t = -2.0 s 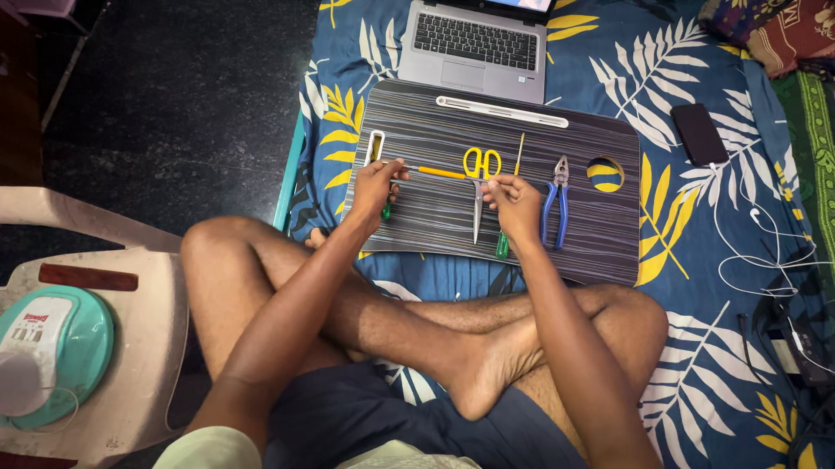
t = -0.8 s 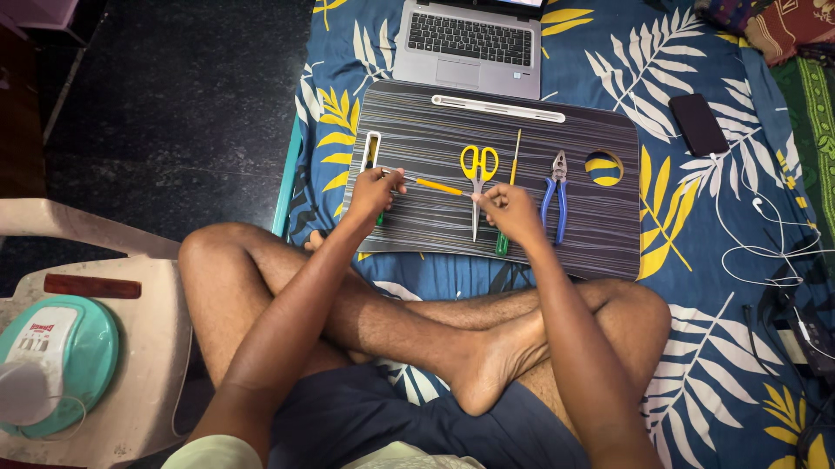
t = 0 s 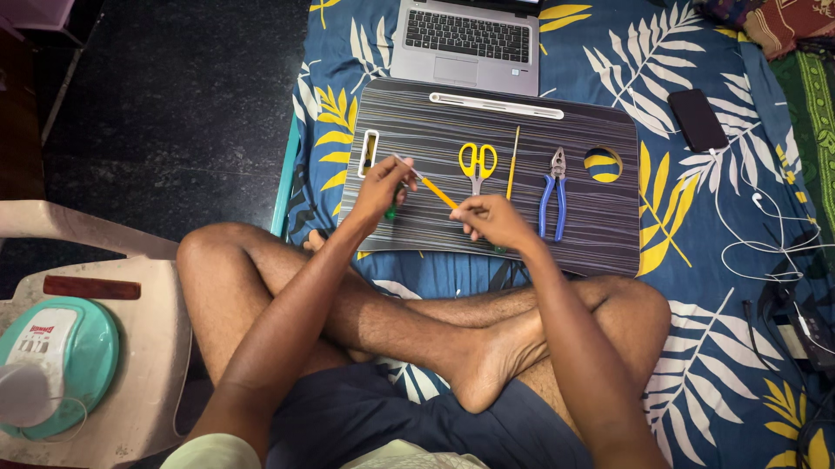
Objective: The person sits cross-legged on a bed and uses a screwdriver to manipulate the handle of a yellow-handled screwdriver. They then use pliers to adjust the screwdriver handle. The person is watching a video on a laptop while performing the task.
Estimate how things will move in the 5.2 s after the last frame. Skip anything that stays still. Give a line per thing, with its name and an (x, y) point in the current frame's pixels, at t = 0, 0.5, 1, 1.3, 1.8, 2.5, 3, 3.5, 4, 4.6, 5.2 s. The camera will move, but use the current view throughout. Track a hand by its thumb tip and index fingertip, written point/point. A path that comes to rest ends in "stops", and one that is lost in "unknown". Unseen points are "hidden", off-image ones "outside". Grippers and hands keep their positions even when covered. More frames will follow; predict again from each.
screwdriver shaft with yellow sleeve: (440, 194) (432, 197) (460, 183) (477, 175) (469, 193) (452, 220) (455, 216) (498, 184) (530, 175) (516, 171) (510, 172)
green screwdriver handle: (393, 206) (407, 228) (407, 217) (396, 212) (412, 205) (418, 215) (423, 223) (424, 190) stops
left hand: (410, 162)/(412, 177) (438, 208)/(460, 195) (437, 203)/(453, 178) (429, 189)/(440, 184) (438, 204)/(442, 206) (432, 241)/(446, 177) (434, 232)/(445, 169) (434, 190)/(435, 194) (430, 191)/(431, 183) stops
right hand: (457, 217)/(452, 218) (451, 208)/(448, 204) (494, 169)/(493, 153) (510, 167)/(528, 162) (458, 194)/(457, 190) (424, 229)/(427, 207) (433, 225)/(434, 211) (492, 170)/(483, 176) (553, 163)/(529, 175) (539, 157)/(516, 169) (510, 164)/(503, 170)

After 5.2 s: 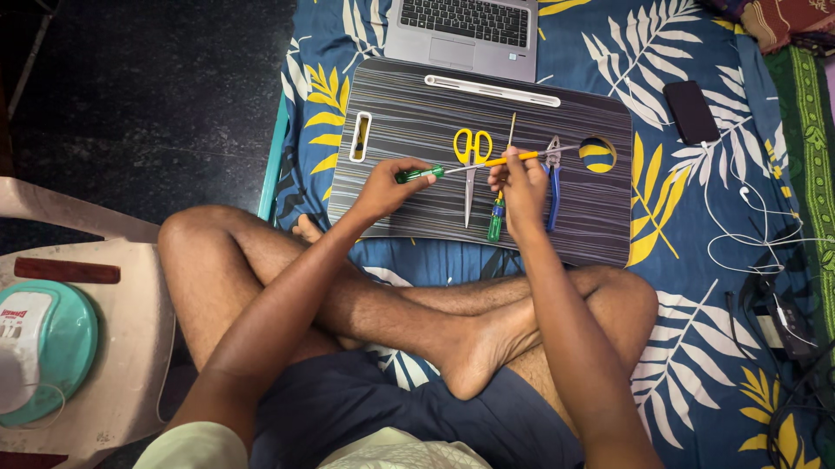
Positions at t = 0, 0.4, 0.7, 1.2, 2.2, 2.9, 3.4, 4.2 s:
screwdriver shaft with yellow sleeve: (511, 159) (510, 160) (513, 159) (512, 160) (511, 161) (507, 162) (491, 166) (478, 166)
right hand: (513, 151)/(505, 157) (509, 151)/(503, 157) (512, 151)/(503, 157) (513, 150)/(504, 156) (511, 153)/(503, 158) (507, 153)/(500, 159) (493, 158)/(486, 163) (507, 152)/(492, 158)

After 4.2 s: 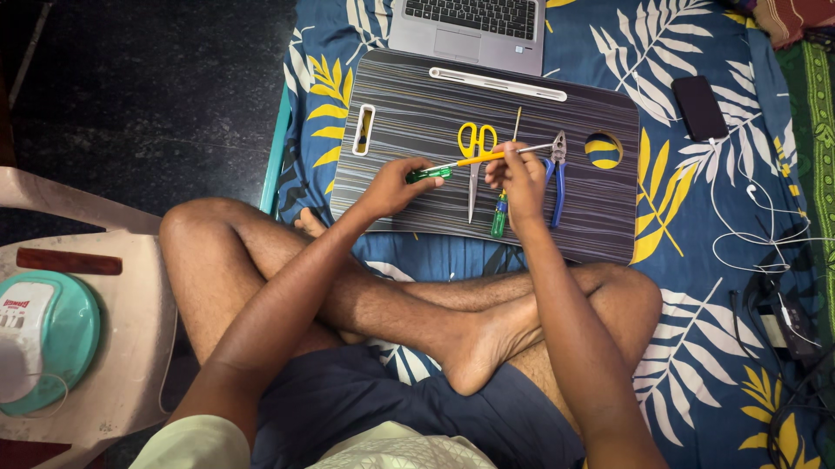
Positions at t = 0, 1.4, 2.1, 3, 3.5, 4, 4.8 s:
screwdriver shaft with yellow sleeve: (481, 159) (473, 162) (492, 159) (501, 159) (503, 161) (502, 161) (481, 157)
right hand: (511, 145)/(496, 152) (500, 153)/(490, 156) (524, 145)/(508, 154) (532, 146)/(517, 155) (536, 146)/(519, 155) (534, 147)/(519, 157) (510, 144)/(490, 149)

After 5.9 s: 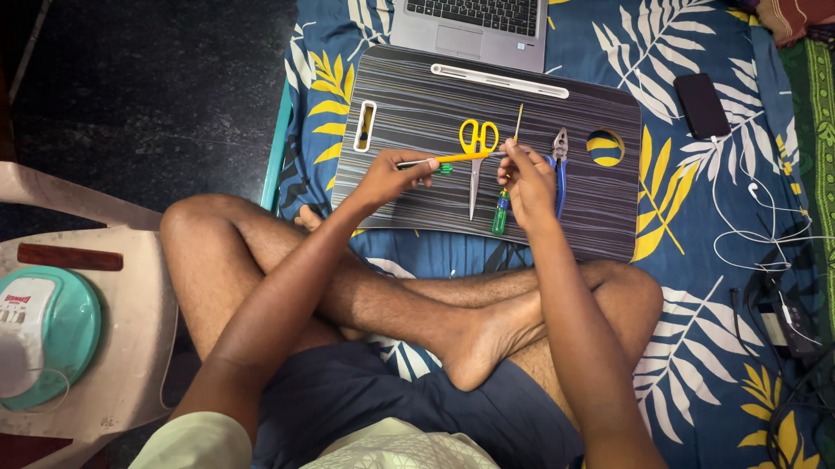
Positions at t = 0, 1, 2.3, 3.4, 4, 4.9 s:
screwdriver shaft with yellow sleeve: (462, 158) (525, 144) (504, 159) (483, 158) (477, 161) (466, 164)
right hand: (512, 146)/(505, 150) (497, 150)/(489, 151) (469, 170)/(467, 160) (489, 153)/(484, 151) (482, 154)/(478, 154) (489, 156)/(486, 154)

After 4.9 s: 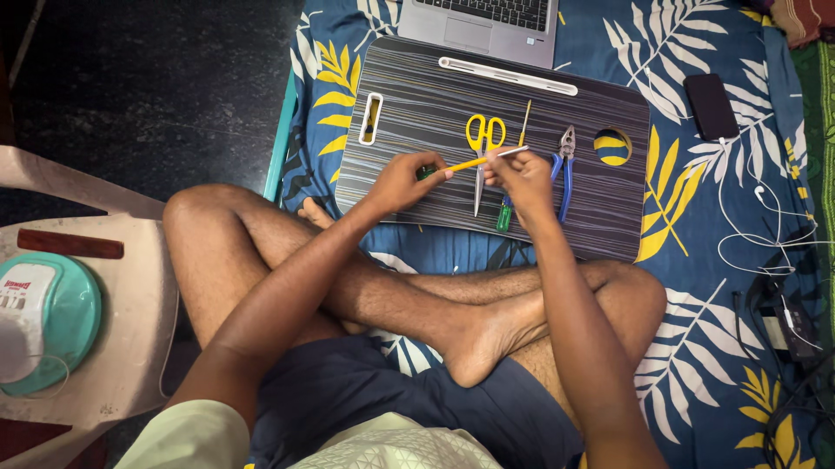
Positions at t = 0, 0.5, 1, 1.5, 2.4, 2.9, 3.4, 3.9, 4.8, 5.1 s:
screwdriver shaft with yellow sleeve: (470, 164) (469, 166) (477, 163) (494, 156) (446, 170) (433, 153) (470, 149) (438, 152) (478, 156) (450, 150)
green screwdriver handle: (425, 172) (425, 173) (432, 174) (441, 166) (417, 117) (483, 131) (529, 150) (484, 178) (525, 165) (490, 171)
left hand: (450, 176)/(443, 174) (452, 175)/(448, 178) (457, 175)/(452, 178) (450, 168)/(445, 171) (448, 163)/(450, 166) (441, 158)/(441, 147) (437, 151)/(432, 144) (400, 119)/(399, 117) (431, 149)/(437, 145) (423, 142)/(428, 135)
right hand: (493, 156)/(490, 154) (490, 157)/(488, 155) (508, 146)/(500, 152) (537, 140)/(525, 148) (456, 196)/(456, 196) (467, 174)/(465, 156) (536, 136)/(526, 146) (473, 177)/(471, 168) (548, 139)/(530, 153) (481, 163)/(478, 164)

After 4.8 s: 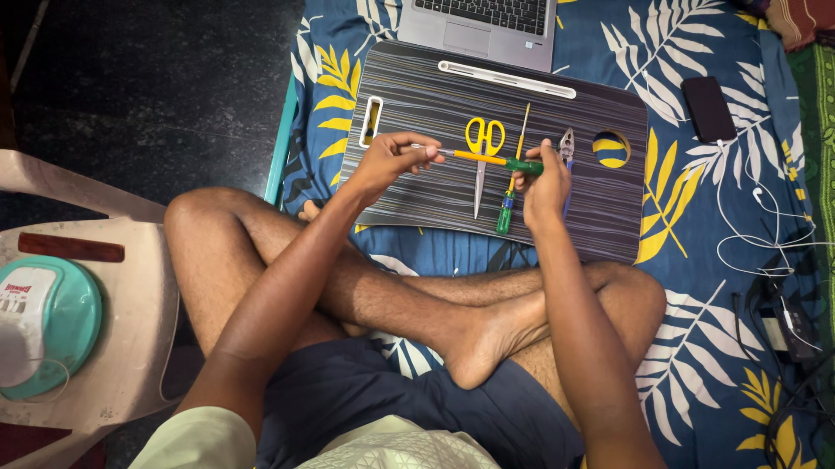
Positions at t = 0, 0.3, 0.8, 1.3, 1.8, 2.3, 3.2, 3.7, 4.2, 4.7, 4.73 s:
screwdriver shaft with yellow sleeve: (479, 158) (450, 151) (458, 167) (448, 165) (429, 141) (460, 150) (470, 161) (484, 178) (487, 179) stops
green screwdriver handle: (526, 167) (491, 172) (488, 187) (482, 187) (466, 181) (425, 199) (420, 157) (440, 161) (440, 160) (445, 148) (446, 147)
left hand: (431, 151)/(438, 147) (423, 144)/(428, 136) (436, 154)/(440, 153) (444, 167)/(448, 162) (425, 144)/(429, 139) (451, 175)/(449, 182) (434, 148)/(427, 153) (452, 161)/(450, 160) (456, 165)/(450, 161) stops
right hand: (548, 141)/(531, 154) (482, 165)/(479, 166) (463, 179)/(466, 169) (459, 180)/(460, 169) (454, 184)/(451, 177) (477, 164)/(471, 169) (498, 158)/(502, 156) (465, 179)/(467, 171) (466, 179)/(470, 170) (472, 172)/(474, 166) (472, 172)/(474, 165)

